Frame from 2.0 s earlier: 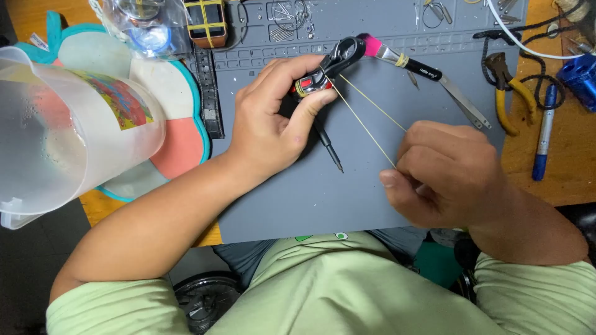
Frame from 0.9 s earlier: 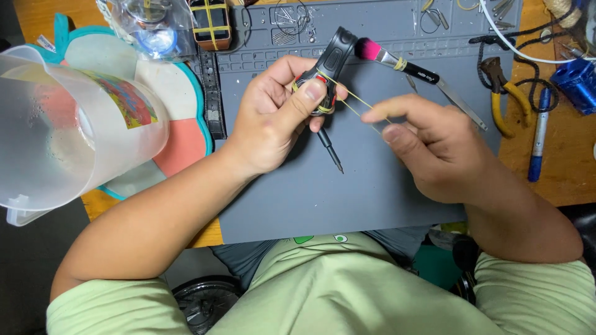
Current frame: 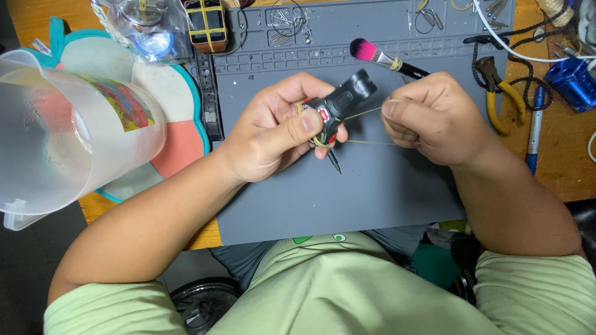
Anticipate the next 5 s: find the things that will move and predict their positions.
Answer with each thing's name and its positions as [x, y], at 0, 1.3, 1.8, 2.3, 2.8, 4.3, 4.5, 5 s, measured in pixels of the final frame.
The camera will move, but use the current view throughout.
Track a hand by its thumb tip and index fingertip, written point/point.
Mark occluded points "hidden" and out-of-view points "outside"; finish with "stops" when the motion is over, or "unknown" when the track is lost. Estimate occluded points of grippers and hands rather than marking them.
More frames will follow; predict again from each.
black and red wristwatch: [332, 112] [343, 123] [344, 124] [352, 158] [344, 155] [341, 162] [335, 138] [329, 98]
yellow rubber band: [359, 118] [358, 147] [355, 134] [363, 156] [364, 156] [358, 165] [356, 148] [347, 119]
left hand: [318, 119]/[336, 106] [354, 138]/[352, 122] [337, 132]/[350, 112] [349, 169]/[364, 148] [357, 174]/[360, 148] [354, 177]/[361, 165] [349, 147]/[351, 133] [331, 107]/[335, 82]
right hand: [385, 105]/[418, 132] [372, 182]/[361, 186] [377, 141]/[387, 159] [379, 125]/[393, 151] [388, 150]/[361, 145] [382, 156]/[357, 159] [378, 169]/[352, 140] [368, 151]/[359, 152]

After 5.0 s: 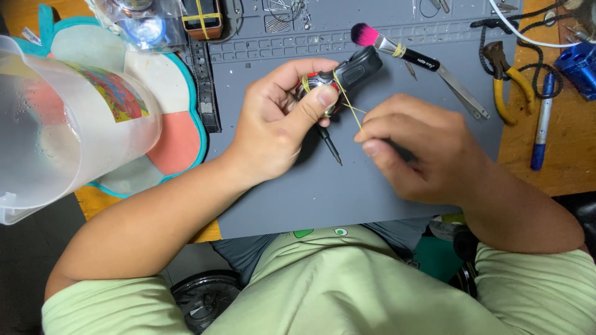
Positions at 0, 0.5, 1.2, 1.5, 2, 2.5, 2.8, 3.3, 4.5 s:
black and red wristwatch: [330, 84] [335, 95] [352, 145] [349, 167] [338, 121] [325, 89] [322, 76] [331, 89] [340, 104]
yellow rubber band: [349, 105] [348, 109] [358, 145] [362, 170] [363, 124] [341, 98] [338, 90] [346, 109] [361, 110]
left hand: [332, 93]/[336, 67] [329, 104]/[342, 78] [342, 149]/[364, 130] [348, 185]/[363, 163] [354, 133]/[354, 108] [335, 102]/[331, 71] [323, 88]/[326, 62] [324, 94]/[340, 71] [351, 115]/[358, 86]
right hand: [371, 139]/[362, 141] [373, 132]/[369, 146] [375, 117]/[386, 138] [390, 137]/[374, 158] [385, 153]/[356, 108] [367, 143]/[344, 125] [353, 136]/[359, 143] [364, 167]/[376, 166] [383, 171]/[359, 116]

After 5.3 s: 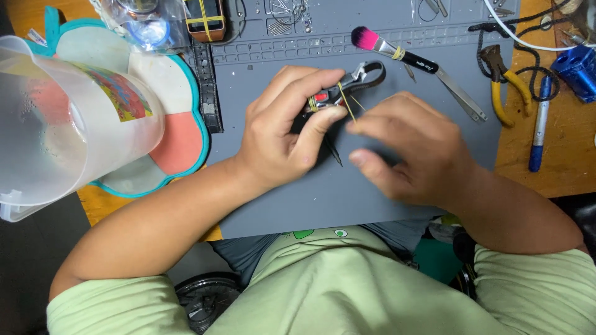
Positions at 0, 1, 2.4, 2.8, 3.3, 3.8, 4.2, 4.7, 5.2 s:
black and red wristwatch: [331, 94] [334, 91] [338, 121] [335, 118] [327, 130] [329, 189] [342, 154] [358, 109] [337, 96]
yellow rubber band: [347, 101] [356, 111] [351, 129] [351, 121] [341, 122] [337, 180] [350, 147] [371, 95] [354, 107]
left hand: [336, 106]/[337, 75] [343, 100]/[341, 75] [342, 118]/[352, 125] [338, 113]/[352, 116] [315, 121]/[345, 126] [318, 189]/[346, 190] [334, 147]/[349, 148] [361, 153]/[374, 88] [345, 104]/[352, 92]
right hand: [355, 153]/[352, 131] [365, 168]/[374, 170] [377, 169]/[392, 156] [374, 156]/[376, 149] [344, 190]/[346, 151] [363, 194]/[355, 176] [370, 154]/[357, 143] [378, 117]/[380, 108] [363, 125]/[364, 119]

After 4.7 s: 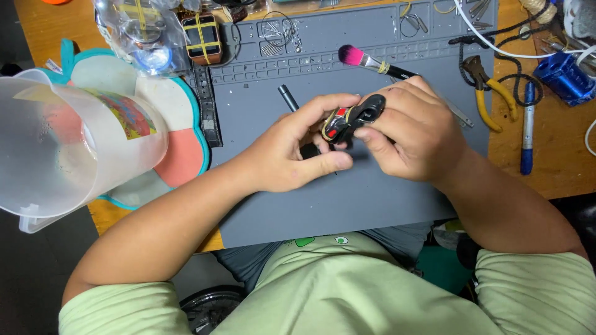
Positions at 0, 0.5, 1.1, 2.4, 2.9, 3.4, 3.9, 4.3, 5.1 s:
black and red wristwatch: [345, 121] [325, 110] [326, 113] [341, 127] [337, 123] [349, 110] [353, 114] [336, 106] [374, 78]
yellow rubber band: [356, 108] [341, 120] [345, 124] [358, 131] [335, 124] [354, 103] [361, 104] [350, 104] [377, 86]
left hand: [349, 161]/[358, 102] [332, 117]/[339, 106] [326, 128]/[341, 111] [316, 116]/[325, 102] [319, 115]/[328, 87] [328, 124]/[334, 82] [337, 128]/[346, 92] [324, 122]/[324, 90] [318, 116]/[298, 77]
right hand: [362, 128]/[366, 120] [350, 136]/[351, 130] [362, 139]/[362, 143] [365, 158]/[348, 120] [357, 169]/[335, 113] [360, 132]/[353, 99] [369, 122]/[364, 99] [362, 112]/[360, 90] [376, 104]/[403, 89]

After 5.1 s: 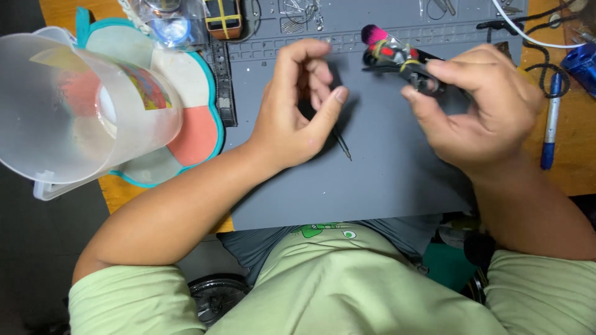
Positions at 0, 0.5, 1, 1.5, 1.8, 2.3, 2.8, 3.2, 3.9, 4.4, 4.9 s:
black and red wristwatch: [399, 61] outside outside stops
left hand: [342, 94]/[325, 52] [363, 184]/[352, 173] [368, 191]/[353, 179] [369, 172]/[357, 167] [369, 173]/[356, 165] [371, 168]/[371, 157] [364, 141]/[368, 128] [360, 120]/[361, 83] [350, 141]/[356, 104] [254, 47]/[225, 16] [278, 66]/[248, 41]
right hand: [405, 84]/[436, 68] outside outside outside outside outside [392, 108]/[379, 93] outside [430, 196]/[402, 190] [381, 113]/[376, 107] [368, 114]/[364, 112]

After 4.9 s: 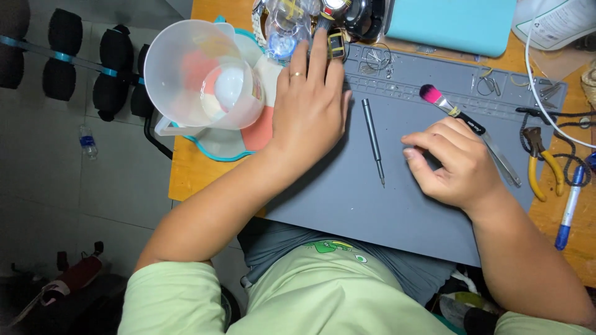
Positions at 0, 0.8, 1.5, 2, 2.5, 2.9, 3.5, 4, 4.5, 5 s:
square smartwatch with brown strap and yellow bands: [336, 45] [340, 55] [419, 112] [374, 73] [367, 76] [387, 98] [392, 111] [395, 112] [394, 113] [399, 120]
gray precision screwdriver: [373, 141] [373, 141] [373, 141] [373, 141] [430, 125] [463, 132] [426, 131] [423, 138] [422, 139] [428, 150]
left hand: [347, 93]/[333, 69] [342, 69]/[330, 49] [408, 125]/[413, 76] [373, 81]/[365, 68] [374, 79]/[371, 55] [392, 102]/[400, 76] [394, 108]/[410, 89] [396, 114]/[411, 93] [394, 111]/[410, 96] [401, 111]/[418, 109]
right hand: [410, 145]/[407, 143] [411, 145]/[408, 143] [436, 124]/[443, 95] [357, 172]/[384, 144] [448, 133]/[430, 131] [455, 126]/[454, 128] [437, 134]/[422, 117] [433, 138]/[419, 123] [432, 137]/[418, 124] [412, 146]/[420, 136]

